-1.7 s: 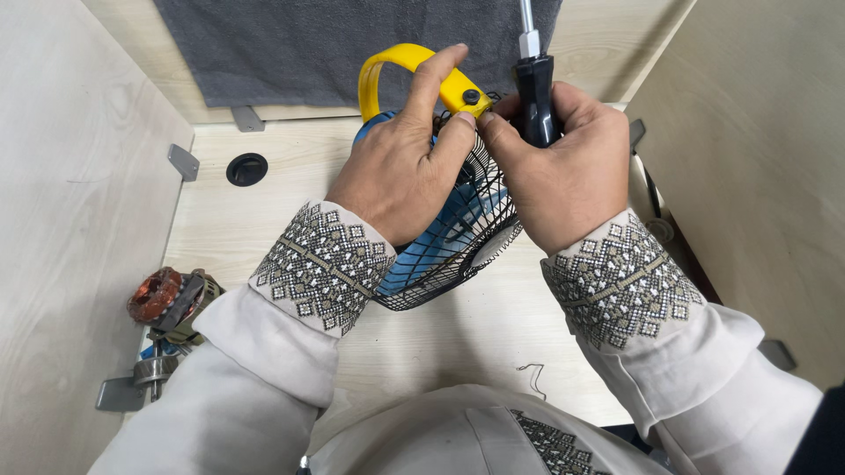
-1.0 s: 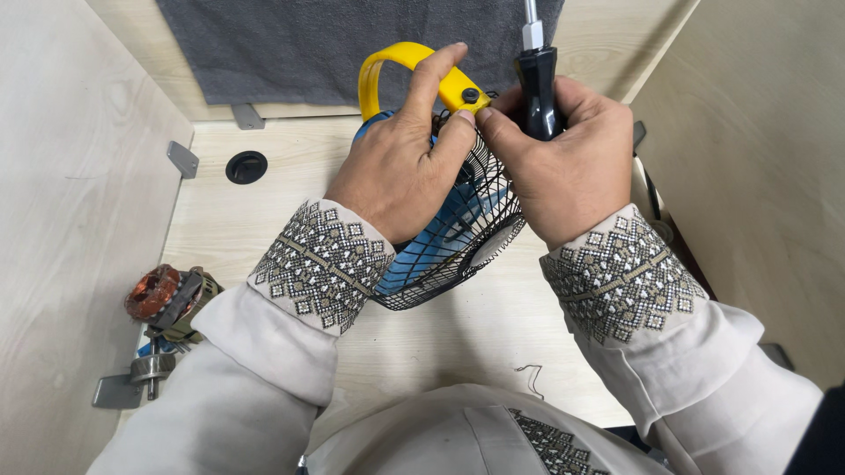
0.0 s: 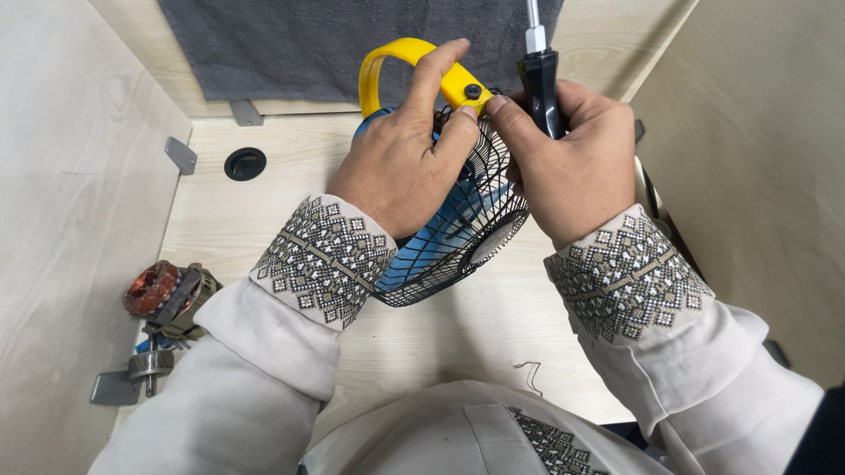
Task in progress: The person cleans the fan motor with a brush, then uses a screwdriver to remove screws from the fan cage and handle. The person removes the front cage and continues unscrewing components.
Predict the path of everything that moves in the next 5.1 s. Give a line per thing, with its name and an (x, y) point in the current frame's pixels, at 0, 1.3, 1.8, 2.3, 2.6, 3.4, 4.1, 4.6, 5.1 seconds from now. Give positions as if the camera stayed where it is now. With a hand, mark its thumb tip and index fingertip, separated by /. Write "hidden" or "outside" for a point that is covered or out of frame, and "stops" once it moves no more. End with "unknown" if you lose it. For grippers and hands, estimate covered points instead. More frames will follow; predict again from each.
black-handled screwdriver: (539, 67) (533, 69) (545, 66) (538, 68) (540, 69) (563, 137) (544, 242) (577, 237) (572, 234)
right hand: (495, 104)/(498, 114) (489, 113)/(498, 120) (484, 112)/(500, 113) (485, 114)/(496, 118) (482, 116)/(498, 117) (575, 186)/(539, 133) (561, 294)/(553, 240) (624, 274)/(591, 231) (636, 292)/(584, 239)

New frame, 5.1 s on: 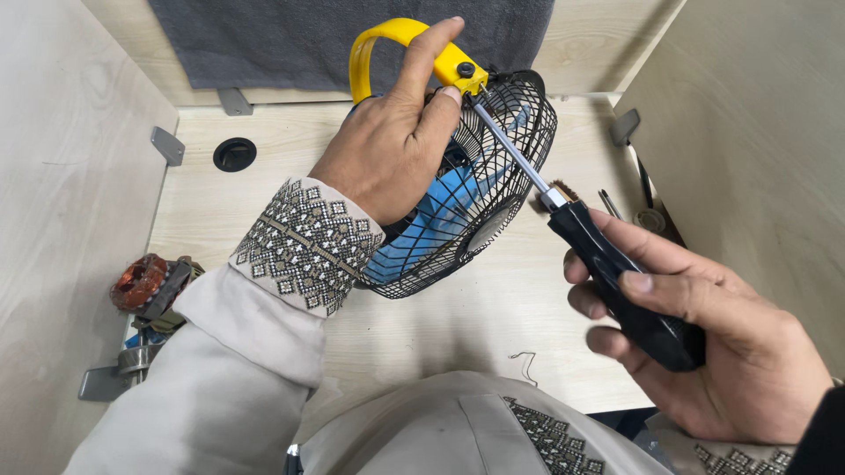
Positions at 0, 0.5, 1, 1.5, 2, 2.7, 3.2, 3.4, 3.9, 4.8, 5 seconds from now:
black-handled screwdriver: (572, 222) (574, 214) (575, 216) (572, 218) (576, 216) (577, 221) (539, 67) (534, 87) (597, 276) hidden hidden
left hand: (444, 96)/(448, 16) (442, 95)/(443, 15) (446, 98)/(445, 17) (451, 103)/(446, 13) (455, 112)/(442, 19) (456, 111)/(442, 16) (462, 112)/(444, 9) (460, 115)/(446, 15) (461, 112)/(442, 13) (463, 151)/(440, 24) (495, 187)/(457, 3)
right hand: (637, 279)/(584, 227) (646, 269)/(600, 224) (605, 258)/(590, 216) (606, 262)/(590, 234) (590, 289)/(616, 232) (561, 287)/(599, 233) (488, 119)/(505, 109) (501, 137)/(507, 130) (590, 300)/(590, 285) (510, 140)/(536, 103) (444, 99)/(486, 69)

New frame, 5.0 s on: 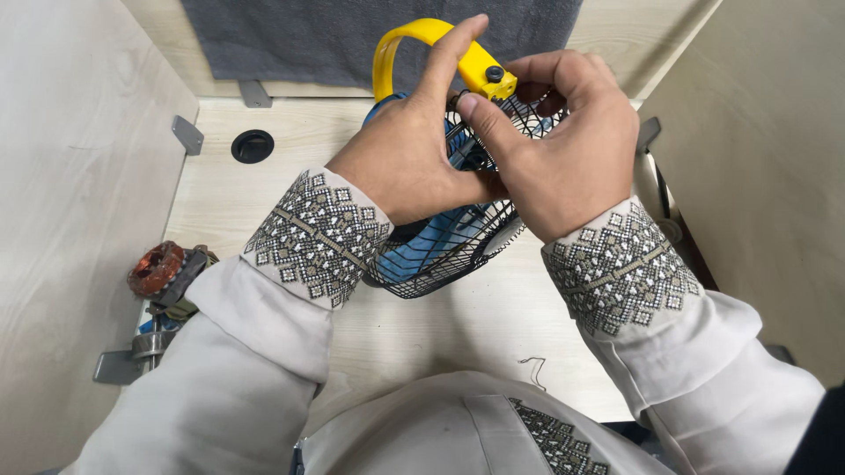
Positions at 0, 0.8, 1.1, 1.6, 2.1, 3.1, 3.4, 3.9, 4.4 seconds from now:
small yellow plastic clip: (502, 87) (502, 87) (500, 85) (500, 84) (500, 89) (503, 86) (557, 82) (557, 128) (547, 139)
left hand: (513, 190)/(484, 5) (499, 179)/(483, 11) (502, 181)/(475, 12) (508, 182)/(475, 15) (492, 187)/(462, 39) (485, 189)/(459, 46) (495, 183)/(464, 28) (511, 181)/(457, 12) (507, 190)/(436, 9)
right hand: (467, 101)/(509, 72) (488, 109)/(519, 76) (496, 106)/(513, 104) (495, 102)/(509, 97) (496, 108)/(514, 96) (489, 93)/(523, 71) (552, 99)/(561, 77) (554, 140)/(562, 120) (544, 156)/(551, 129)

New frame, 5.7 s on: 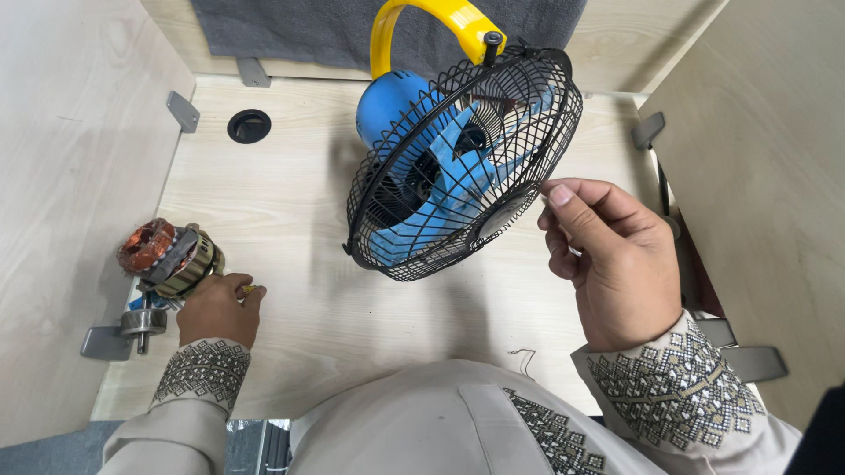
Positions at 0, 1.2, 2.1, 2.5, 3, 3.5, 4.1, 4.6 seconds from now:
blue-bladed fan with black cage and yellow handle: (457, 158) (461, 156) (376, 141) (374, 198) (373, 220) (382, 204) (415, 214) (412, 217)
left hand: (262, 291)/(248, 285) (488, 76)/outside (214, 38)/(260, 63) (215, 163)/(254, 160) (228, 200)/(265, 195) (239, 169)/(277, 167) (278, 195)/(309, 199) (299, 158)/(265, 153)
right hand: (562, 197)/(548, 194) (534, 199)/(480, 214) (509, 186)/(516, 175) (478, 195)/(504, 180) (470, 197)/(503, 180) (482, 160)/(505, 167) (507, 185)/(531, 185) (505, 194)/(527, 191)

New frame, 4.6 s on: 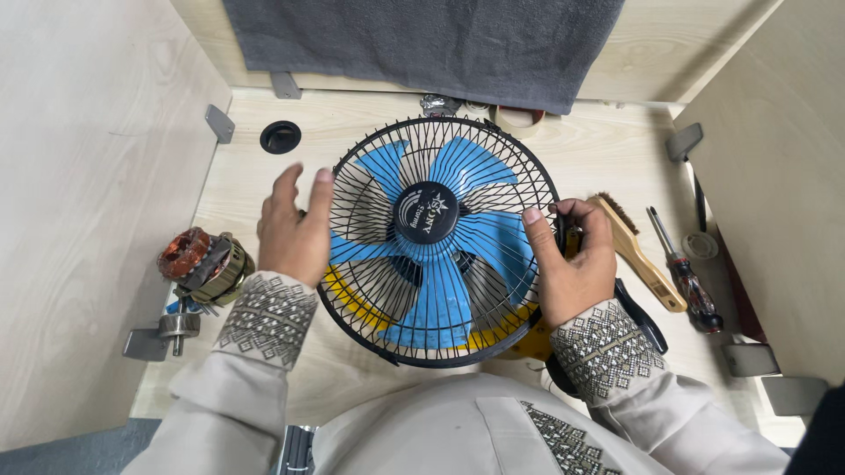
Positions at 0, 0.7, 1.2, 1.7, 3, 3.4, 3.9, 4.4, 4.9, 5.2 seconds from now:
blue-bladed fan with black cage and yellow handle: (436, 237) (433, 242) (430, 243) (455, 212) (448, 233) stops
black-handled screwdriver: (623, 294) (623, 294) (623, 294) hidden (635, 303) (731, 293) (664, 297) (662, 293) (647, 284) (639, 286)
left hand: (326, 177)/(294, 169) (473, 212)/(423, 140) (458, 211)/(412, 145) (441, 194)/(394, 119) (530, 219)/(496, 135) (545, 261)/(531, 178) stops
right hand: (530, 215)/(554, 211) (558, 219)/(562, 211) (569, 223)/(557, 222) (575, 196)/(572, 181) (632, 330)/(645, 305) (748, 315)/(826, 303) (667, 324)/(745, 319) (651, 324)/(735, 316) (641, 320)/(759, 301) (631, 335)/(710, 316)

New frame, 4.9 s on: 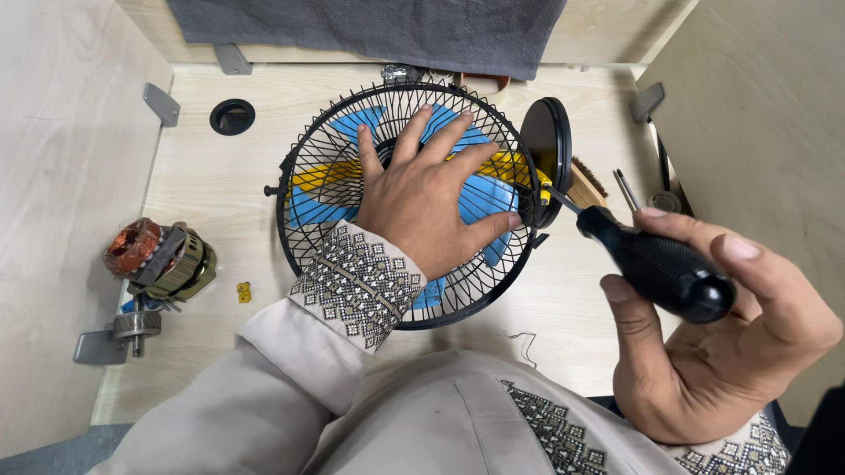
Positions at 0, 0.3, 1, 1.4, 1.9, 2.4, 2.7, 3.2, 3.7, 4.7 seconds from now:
black-handled screwdriver: (618, 237) (610, 241) (618, 229) (606, 225) (604, 231) (602, 219) (596, 221) (601, 222) (602, 223) (607, 230)
right hand: (613, 276)/(728, 245) (604, 293)/(680, 266) (643, 281)/(695, 240) (614, 280)/(711, 249) (613, 270)/(687, 249) (630, 275)/(668, 251) (612, 276)/(697, 254) (607, 277)/(696, 250) (614, 287)/(700, 255) (612, 289)/(697, 272)

